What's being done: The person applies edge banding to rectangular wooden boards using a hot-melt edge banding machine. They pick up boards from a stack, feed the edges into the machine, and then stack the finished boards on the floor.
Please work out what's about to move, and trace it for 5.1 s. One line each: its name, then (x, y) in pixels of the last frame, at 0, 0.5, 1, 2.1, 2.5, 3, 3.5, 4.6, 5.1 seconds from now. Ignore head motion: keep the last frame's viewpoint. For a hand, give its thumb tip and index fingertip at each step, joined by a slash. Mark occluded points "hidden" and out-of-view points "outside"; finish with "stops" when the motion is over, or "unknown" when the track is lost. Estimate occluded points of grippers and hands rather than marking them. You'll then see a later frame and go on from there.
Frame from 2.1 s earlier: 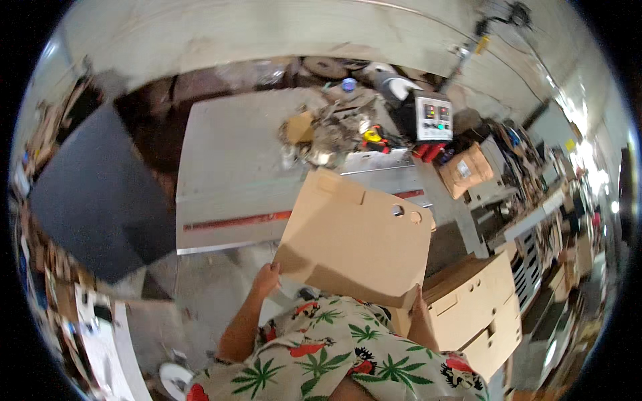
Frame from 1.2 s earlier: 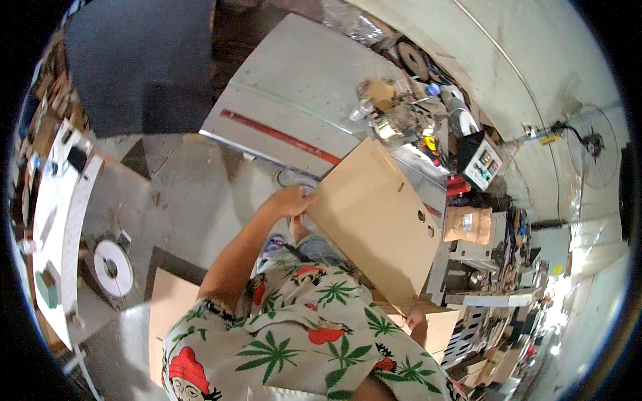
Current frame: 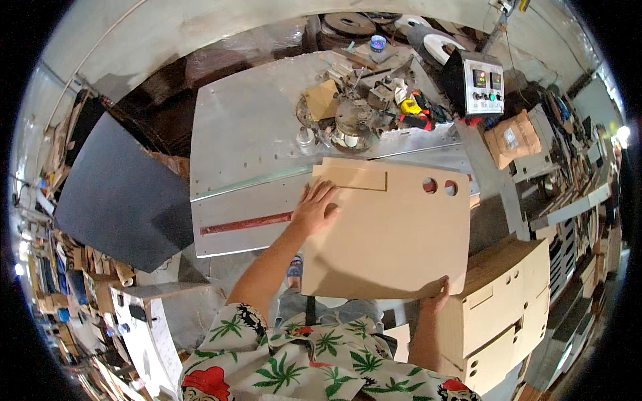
tan wooden board with two round holes: (389, 229) (381, 231) (389, 224) (352, 222) (334, 224) (324, 224) (316, 221) (285, 219) (273, 222)
left hand: (336, 210)/(335, 188) (336, 210)/(333, 185) (344, 205)/(339, 183) (294, 167)/(287, 157) (300, 168)/(293, 156) (283, 163)/(275, 153) (242, 158)/(236, 150) (198, 172)/(194, 163) (187, 185)/(183, 175)
right hand: (448, 280)/(441, 275) (448, 282)/(444, 277) (450, 268)/(444, 265) (415, 282)/(409, 278) (389, 291)/(383, 286) (412, 286)/(410, 284) (377, 271)/(377, 273) (344, 264)/(346, 267) (333, 266)/(336, 266)

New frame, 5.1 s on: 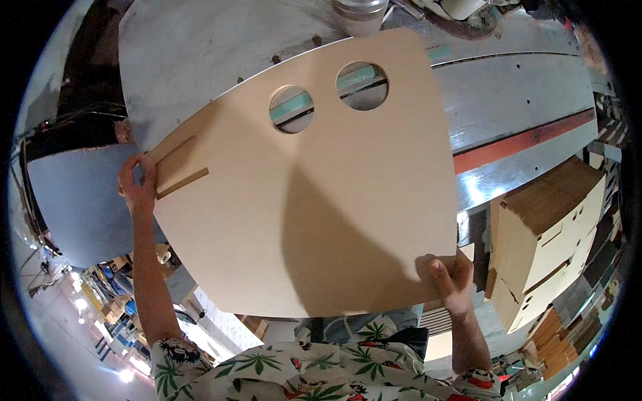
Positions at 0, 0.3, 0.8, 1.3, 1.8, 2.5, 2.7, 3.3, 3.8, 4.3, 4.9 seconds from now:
tan wooden board with two round holes: (311, 190) (294, 197) (282, 202) (273, 191) (261, 175) (268, 163) (262, 167) (258, 168) (257, 189) (277, 196) (272, 174)
left hand: (152, 166)/(140, 156) (159, 212)/(142, 201) (222, 282)/(226, 275) (232, 279)/(241, 270) (231, 278)/(244, 266) (247, 274)/(244, 269) (219, 262)/(187, 269) (175, 230)/(176, 230) (209, 258)/(212, 255) (244, 279)/(249, 275) (253, 279)/(263, 275)
right hand: (434, 263)/(433, 249) (419, 265)/(418, 253) (409, 225)/(445, 198) (387, 156)/(407, 118) (368, 120)/(384, 81) (344, 185)/(361, 151) (341, 177)/(357, 142) (309, 158)/(319, 121) (293, 162)/(287, 122) (416, 150)/(417, 135) (360, 180)/(386, 142)

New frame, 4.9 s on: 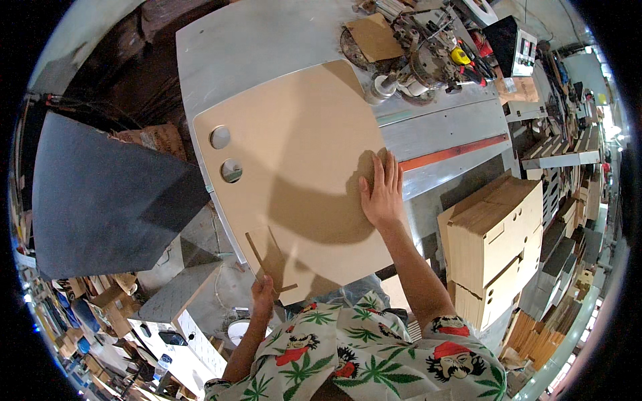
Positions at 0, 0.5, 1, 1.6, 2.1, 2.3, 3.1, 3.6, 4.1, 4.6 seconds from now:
tan wooden board with two round holes: (303, 180) (302, 166) (299, 159) (295, 148) (288, 139) (279, 143) (261, 167) (263, 173) (267, 168) (272, 159)
left hand: (267, 276)/(274, 274) (278, 270)/(283, 263) (283, 257)/(289, 254) (277, 259)/(269, 260) (177, 170)/(155, 158) (165, 145)/(153, 134) (165, 209)/(154, 200) (183, 236)/(168, 223) (205, 248)/(187, 232) (223, 258)/(203, 245)
right hand: (365, 178)/(380, 157) (361, 155)/(374, 130) (377, 214)/(390, 192) (365, 183)/(378, 159) (356, 165)/(370, 142) (348, 160)/(361, 134) (327, 156)/(335, 125) (330, 157)/(337, 130) (336, 156)/(346, 128) (335, 138)/(343, 108)

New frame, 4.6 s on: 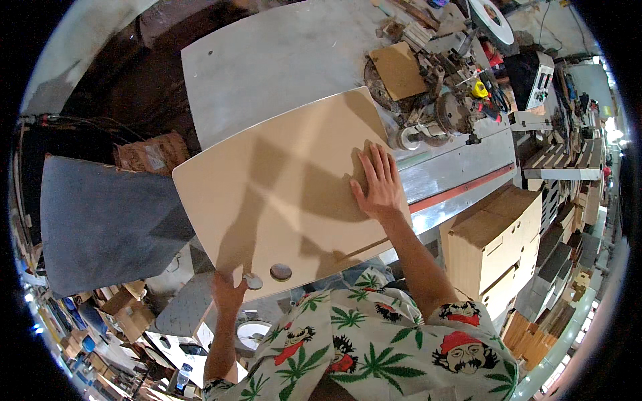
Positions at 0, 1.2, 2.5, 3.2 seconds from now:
tan wooden board with two round holes: (293, 195) (288, 179) (255, 177) (247, 209)
left hand: (246, 283)/(225, 270) (257, 278)/(238, 275) (228, 274)/(217, 269) (173, 287)/(177, 283)
right hand: (356, 181)/(365, 152) (373, 199)/(409, 185) (342, 180)/(375, 165) (339, 226)/(335, 213)

